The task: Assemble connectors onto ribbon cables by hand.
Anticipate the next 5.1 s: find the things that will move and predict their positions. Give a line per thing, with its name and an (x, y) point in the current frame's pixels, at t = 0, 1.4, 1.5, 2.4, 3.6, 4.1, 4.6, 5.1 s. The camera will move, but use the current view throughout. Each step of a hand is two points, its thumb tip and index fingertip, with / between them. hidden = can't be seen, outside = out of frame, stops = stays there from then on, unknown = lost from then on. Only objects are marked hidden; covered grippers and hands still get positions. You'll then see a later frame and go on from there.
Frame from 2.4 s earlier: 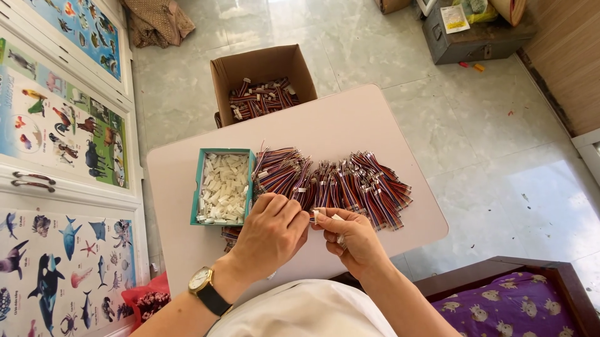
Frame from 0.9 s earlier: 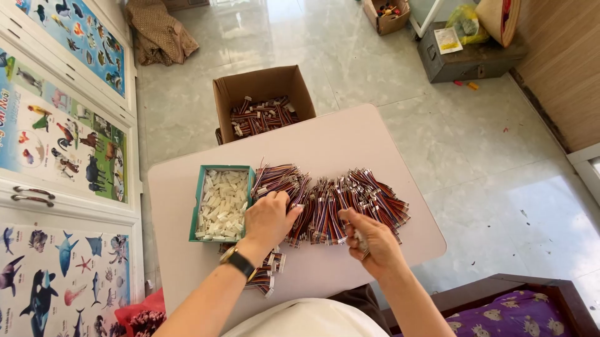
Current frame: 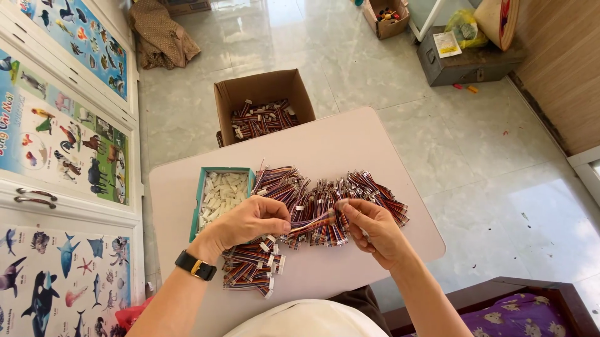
multicolored ribbon cable: (309, 224) (314, 215) (308, 221) (312, 251) (293, 259) (296, 253) (284, 259) (282, 259)
handful of white connectors: hidden hidden hidden hidden (338, 260) (347, 257) (353, 256) (353, 257)
left hand: (293, 225)/(292, 231) (317, 226)/(324, 223) (311, 217)/(318, 213) (325, 234)/(333, 238) (311, 245)/(319, 247) (319, 253)/(325, 252) (313, 251)/(312, 259) (312, 252)/(310, 261)
right hand: (348, 205)/(340, 204) (319, 242)/(314, 245) (317, 245)/(313, 249) (325, 210)/(321, 218) (323, 242)/(316, 236) (324, 240)/(320, 236) (331, 244)/(325, 238) (331, 243)/(325, 239)

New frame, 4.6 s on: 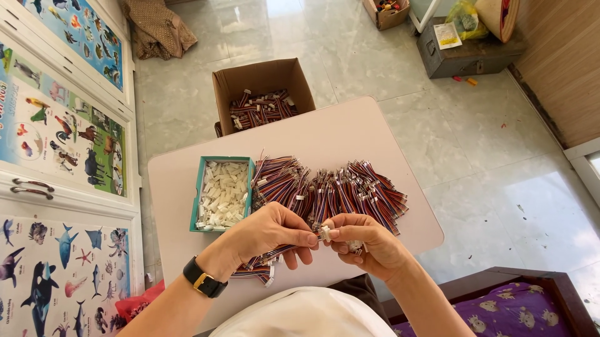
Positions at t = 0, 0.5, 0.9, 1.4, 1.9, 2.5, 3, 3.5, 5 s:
multicolored ribbon cable: (286, 248) (285, 248) (284, 247) (282, 248) (285, 249) (309, 233) (309, 236) (270, 235) hidden
white plastic connector: (325, 233) (325, 233) (324, 232) (321, 233) (322, 236) (320, 231) (315, 235) (286, 232) hidden
handful of white connectors: (355, 246) (356, 246) (354, 246) (355, 245) (357, 252) (346, 233) (343, 237) hidden hidden
left hand: (315, 240)/(315, 248) (314, 241)/(312, 250) (315, 240)/(310, 248) (313, 245)/(310, 248) (314, 246)/(311, 248) (309, 237)/(306, 252) (308, 241)/(305, 252) (273, 238)/(274, 245) (327, 219)/(336, 222)
right hand: (334, 233)/(327, 228) (334, 233)/(327, 229) (334, 233)/(325, 228) (328, 233)/(325, 228) (329, 236)/(326, 232) (324, 234)/(323, 226) (316, 242)/(316, 236) (338, 223)/(333, 217) (344, 209)/(333, 207)

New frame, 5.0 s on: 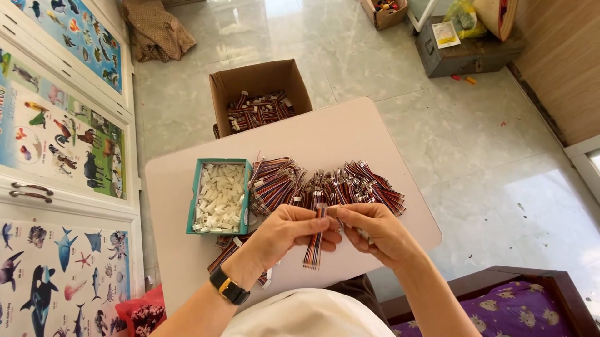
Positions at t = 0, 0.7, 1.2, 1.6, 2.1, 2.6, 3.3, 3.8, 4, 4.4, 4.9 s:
multicolored ribbon cable: (316, 239) (309, 250) (294, 243) (295, 260) (287, 256) stops
handful of white connectors: hidden hidden (352, 229) (356, 252) (359, 255) (361, 251) (362, 254) (361, 254) (358, 252) stops
left hand: (325, 221)/(334, 224) (327, 235)/(333, 237) (315, 218)/(322, 223) (323, 247)/(329, 250) (316, 249)/(319, 255) (316, 251)/(320, 250) (314, 252)/(319, 252) (312, 252)/(319, 253) (311, 252)/(320, 251) (315, 249)/(320, 248) (318, 249)/(317, 249)
right hand: (342, 211)/(331, 209) (331, 213)/(326, 215) (341, 202)/(325, 205) (336, 235)/(326, 234) (337, 244)/(328, 236) (338, 243)/(331, 233) (336, 245)/(331, 235) (337, 246)/(331, 236) (335, 243)/(328, 234) (336, 237)/(330, 231) (333, 236)/(329, 231)

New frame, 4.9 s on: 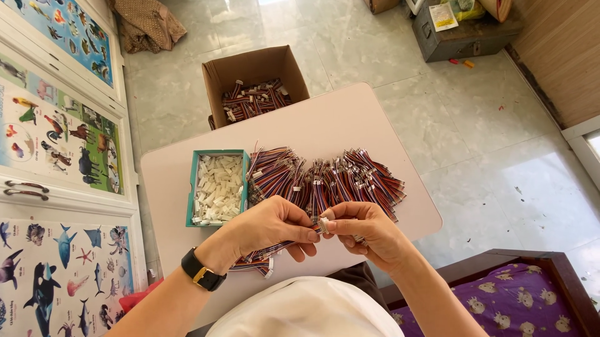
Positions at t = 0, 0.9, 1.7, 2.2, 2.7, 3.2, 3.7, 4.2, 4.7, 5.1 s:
multicolored ribbon cable: (283, 244) (285, 246) (308, 223) (311, 216) (316, 217) (314, 214) (262, 230) hidden hidden hidden
multicolored ribbon cable: hidden hidden hidden hidden hidden hidden hidden (370, 203) (315, 212) (316, 235)
white plastic connector: (323, 225) (324, 227) (319, 221) (318, 216) (327, 216) (323, 214) (273, 227) hidden hidden hidden
handful of white connectors: (358, 238) (353, 224) hidden hidden (353, 239) (348, 240) hidden hidden hidden (360, 232)
left hand: (317, 238)/(316, 238) (317, 239)/(315, 242) (309, 229)/(305, 242) (312, 224)/(307, 238) (311, 220)/(306, 223) (313, 223)/(311, 227) (262, 231)/(262, 227) (297, 228)/(296, 226) (314, 195)/(327, 192) (331, 224)/(342, 228)
right hand: (332, 225)/(328, 220) (327, 231)/(328, 224) (322, 227)/(319, 219) (321, 222)/(319, 217) (329, 216)/(328, 214) (325, 216)/(325, 213) (357, 220)/(361, 222) (380, 222)/(378, 224) (326, 234)/(323, 236) (341, 203)/(332, 216)

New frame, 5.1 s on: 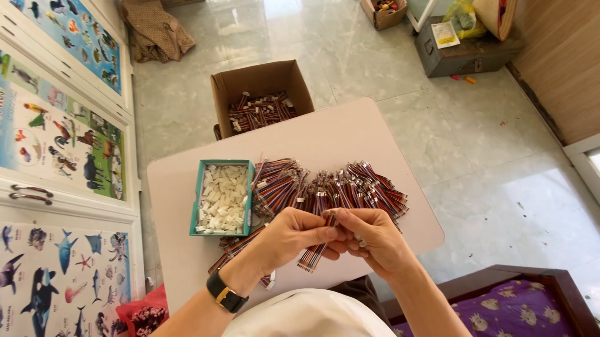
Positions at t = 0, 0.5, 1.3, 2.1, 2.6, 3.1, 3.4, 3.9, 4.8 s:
multicolored ribbon cable: (318, 243) (307, 245) (307, 251) (297, 254) (288, 250) (287, 250) (287, 250) (287, 247) (309, 230)
white plastic connector: hidden hidden (330, 223) (327, 232) (328, 235) (330, 236) (329, 236) (328, 234) (318, 229)
handful of white connectors: (361, 242) (355, 242) (347, 244) (345, 250) (355, 251) (354, 249) (353, 249) (358, 250) (343, 231)
left hand: (333, 233)/(343, 237) (323, 223)/(332, 232) (320, 240)/(329, 242) (320, 240)/(329, 245) (318, 246)/(317, 254) (316, 245)/(318, 253) (316, 245)/(316, 254) (316, 241)/(317, 248) (311, 237)/(308, 250)
right hand: (343, 213)/(333, 225) (335, 210)/(327, 218) (335, 231)/(329, 226) (332, 235)/(318, 231) (339, 236)/(324, 230) (338, 233)/(326, 229) (338, 234)/(325, 229) (336, 234)/(327, 231) (321, 233)/(319, 227)

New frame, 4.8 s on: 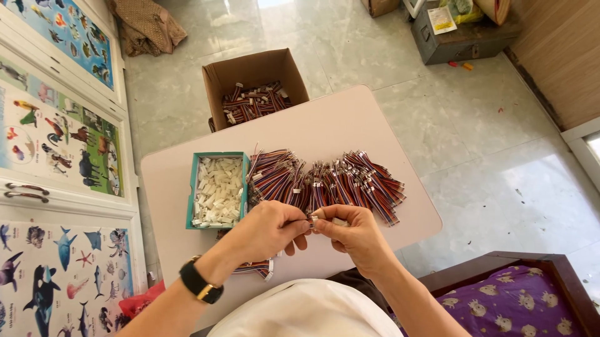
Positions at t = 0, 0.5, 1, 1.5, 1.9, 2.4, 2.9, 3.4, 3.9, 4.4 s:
multicolored ribbon cable: (306, 223) (280, 226) hidden hidden hidden hidden hidden hidden hidden hidden
multicolored ribbon cable: hidden hidden hidden (337, 208) (314, 228) (298, 234) (303, 248) (299, 248) (301, 241) (284, 250)
white plastic connector: (314, 221) (295, 225) hidden hidden hidden hidden hidden hidden hidden hidden
white plastic connector: hidden hidden hidden hidden hidden hidden hidden (327, 219) (328, 236) (326, 234)
handful of white connectors: (339, 223) hidden hidden hidden hidden (354, 227) (352, 233) (353, 247) (362, 248) (360, 245)
left hand: (307, 230)/(305, 242) (286, 229)/(284, 232) (285, 230)/(286, 219) (343, 223)/(348, 225) (324, 209)/(335, 212) (311, 211)/(318, 212) (318, 234)/(326, 236) (318, 231)/(327, 232) (322, 250)/(328, 248) (314, 243)/(313, 247)
right hand: (317, 225)/(315, 220) (359, 205)/(354, 216) (362, 229)/(379, 218) (343, 231)/(340, 236) (351, 211)/(339, 211) (351, 195)/(327, 195) (342, 220)/(334, 212) (331, 223)/(323, 222) (336, 236)/(327, 231) (336, 234)/(328, 224)

